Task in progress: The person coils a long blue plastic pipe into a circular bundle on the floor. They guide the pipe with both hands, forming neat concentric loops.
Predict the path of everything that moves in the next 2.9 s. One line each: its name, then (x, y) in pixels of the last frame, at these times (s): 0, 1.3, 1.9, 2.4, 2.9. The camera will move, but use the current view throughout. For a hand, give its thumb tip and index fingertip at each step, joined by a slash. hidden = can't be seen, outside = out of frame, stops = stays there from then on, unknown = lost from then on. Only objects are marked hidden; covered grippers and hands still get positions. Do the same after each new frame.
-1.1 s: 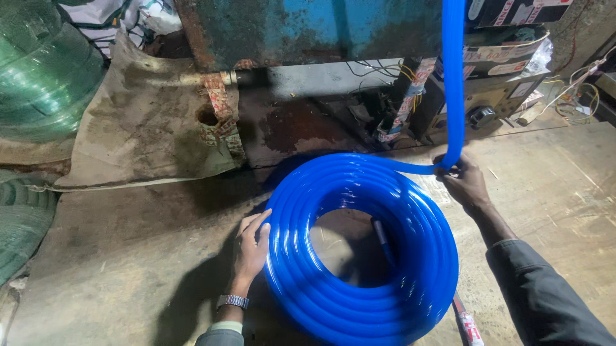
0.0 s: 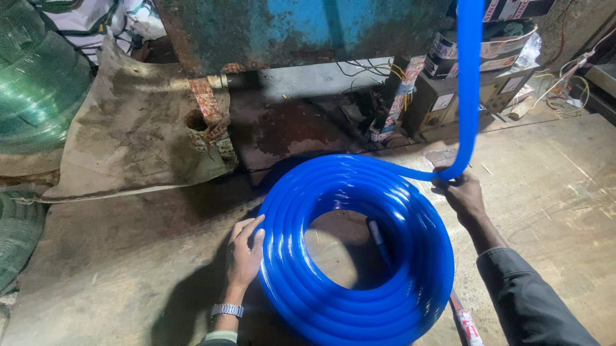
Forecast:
long blue plastic pipe: (368, 189) (374, 197) (380, 199) (372, 192) (365, 200)
left hand: (260, 230)/(262, 217) (255, 245)/(256, 231) (406, 277)/(413, 270) (408, 231)/(403, 230) (411, 252)/(400, 233)
right hand: (432, 180)/(434, 171) (434, 218)/(441, 203) (429, 254)/(433, 230) (429, 252)/(429, 234) (438, 248)/(437, 228)

